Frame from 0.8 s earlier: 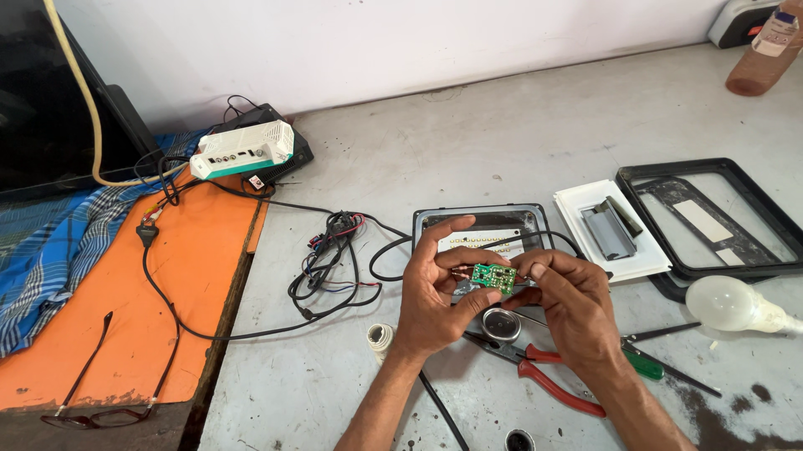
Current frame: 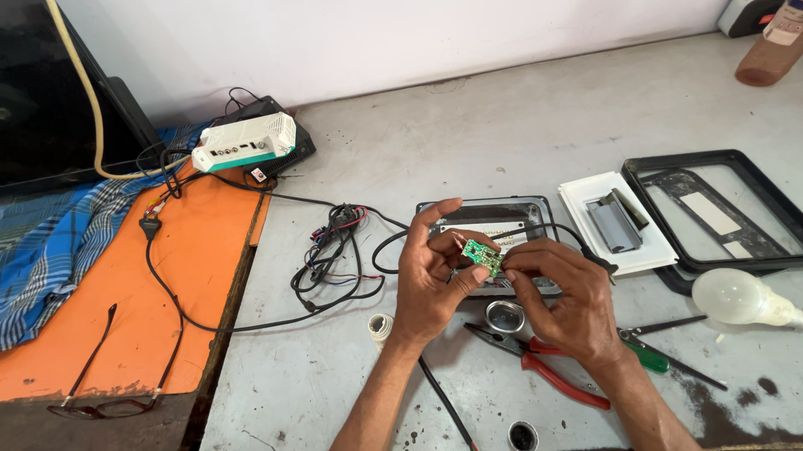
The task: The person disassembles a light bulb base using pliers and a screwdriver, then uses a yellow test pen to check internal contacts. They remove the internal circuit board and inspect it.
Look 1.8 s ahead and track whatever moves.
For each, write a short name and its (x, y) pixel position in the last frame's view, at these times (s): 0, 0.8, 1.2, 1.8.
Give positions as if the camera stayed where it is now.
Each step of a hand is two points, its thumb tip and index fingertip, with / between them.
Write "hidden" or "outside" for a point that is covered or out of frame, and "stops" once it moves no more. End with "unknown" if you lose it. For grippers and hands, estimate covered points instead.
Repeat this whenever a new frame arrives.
small green circuit board: (483, 257) (483, 258) (487, 256) (448, 230)
left hand: (488, 267)/(460, 205) (492, 271)/(466, 204) (494, 268)/(465, 206) (458, 239)/(432, 201)
right hand: (513, 274)/(511, 264) (524, 261)/(517, 252) (521, 261)/(513, 257) (512, 281)/(519, 265)

